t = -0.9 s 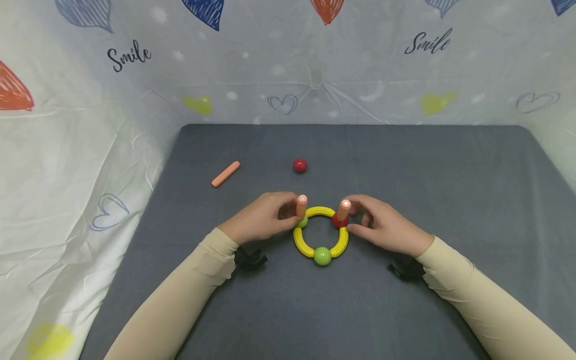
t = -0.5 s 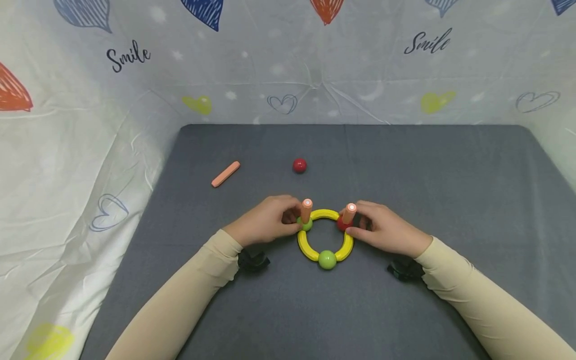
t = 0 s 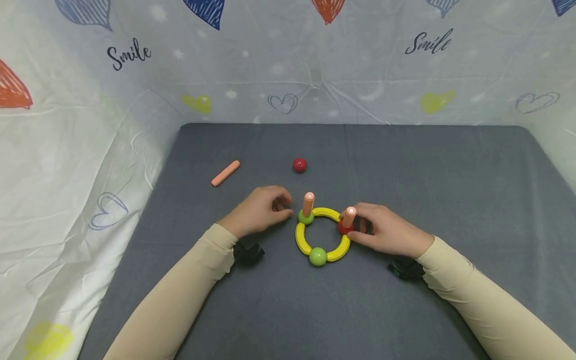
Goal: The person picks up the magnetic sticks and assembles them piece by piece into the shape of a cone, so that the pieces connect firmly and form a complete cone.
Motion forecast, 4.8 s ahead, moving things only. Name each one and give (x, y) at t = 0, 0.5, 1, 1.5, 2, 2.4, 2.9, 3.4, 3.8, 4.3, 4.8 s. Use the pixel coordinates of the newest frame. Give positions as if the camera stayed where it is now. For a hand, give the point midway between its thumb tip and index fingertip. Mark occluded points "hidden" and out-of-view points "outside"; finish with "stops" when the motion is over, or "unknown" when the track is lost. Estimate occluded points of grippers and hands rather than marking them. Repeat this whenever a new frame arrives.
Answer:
orange magnetic stick: (226, 173) (226, 172) (245, 186) (294, 213) (310, 229) (315, 231) stops
left hand: (289, 209) (227, 171) (243, 188) (293, 218) (309, 236) (314, 239) (285, 195) (292, 167) (301, 165) (299, 170) (310, 165)

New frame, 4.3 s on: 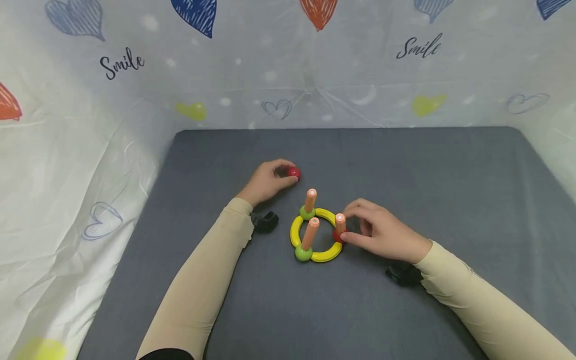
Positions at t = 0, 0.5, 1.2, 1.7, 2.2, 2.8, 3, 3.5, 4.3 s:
red magnetic ball: (294, 174) (305, 168) (316, 184) (320, 195) (330, 202) (336, 199) (338, 198) (335, 200) (318, 214)
left hand: (294, 174) (305, 170) (317, 188) (321, 199) (330, 206) (323, 207) (316, 222) (316, 232) (304, 238)
right hand: (338, 234) (334, 230) (335, 229) (332, 230) (336, 229) (339, 229) (340, 227) (341, 229) (329, 243)

